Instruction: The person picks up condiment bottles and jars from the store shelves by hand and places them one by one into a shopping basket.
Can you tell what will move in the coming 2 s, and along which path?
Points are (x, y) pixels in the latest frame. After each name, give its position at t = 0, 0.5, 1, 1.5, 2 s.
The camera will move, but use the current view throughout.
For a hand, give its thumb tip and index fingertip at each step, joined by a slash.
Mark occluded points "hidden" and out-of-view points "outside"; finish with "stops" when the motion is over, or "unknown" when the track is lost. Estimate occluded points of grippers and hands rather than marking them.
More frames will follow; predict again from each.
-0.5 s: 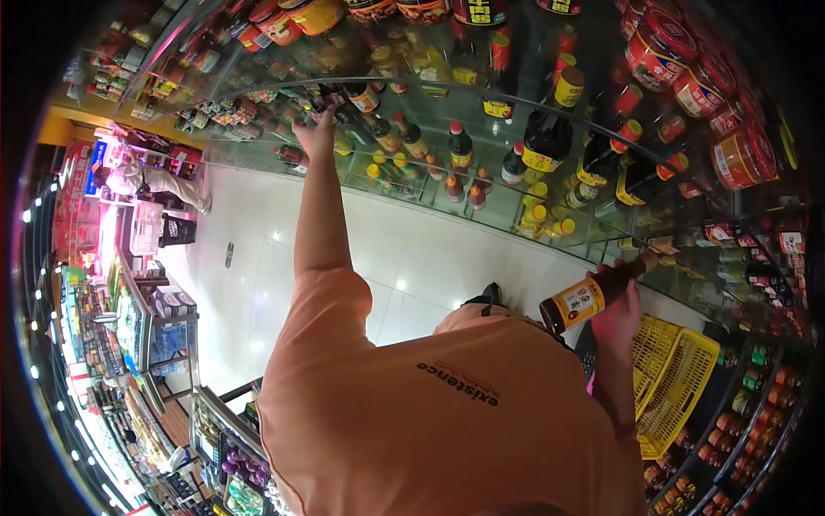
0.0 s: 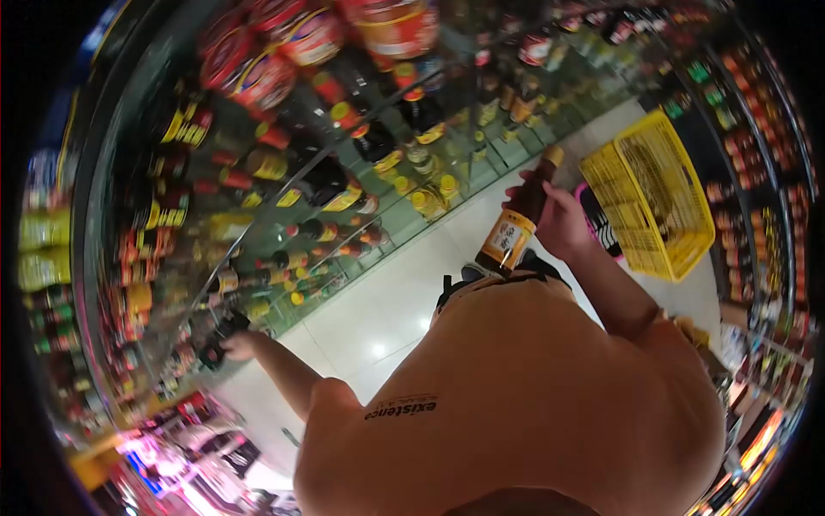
brown glass bottle with orange label and gold cap: (518, 217) (585, 192) (683, 167) (658, 187) (646, 197)
dark sauce bottle with green cap and handle: (224, 337) (389, 306) (488, 289) (536, 280) (538, 292)
left hand: (221, 340)/(226, 342) (372, 302)/(377, 296) (485, 287)/(482, 297) (533, 273)/(528, 283) (536, 287)/(526, 292)
right hand: (547, 182)/(521, 175) (599, 158)/(573, 152) (680, 172)/(683, 161) (658, 184)/(660, 181) (650, 201)/(651, 197)

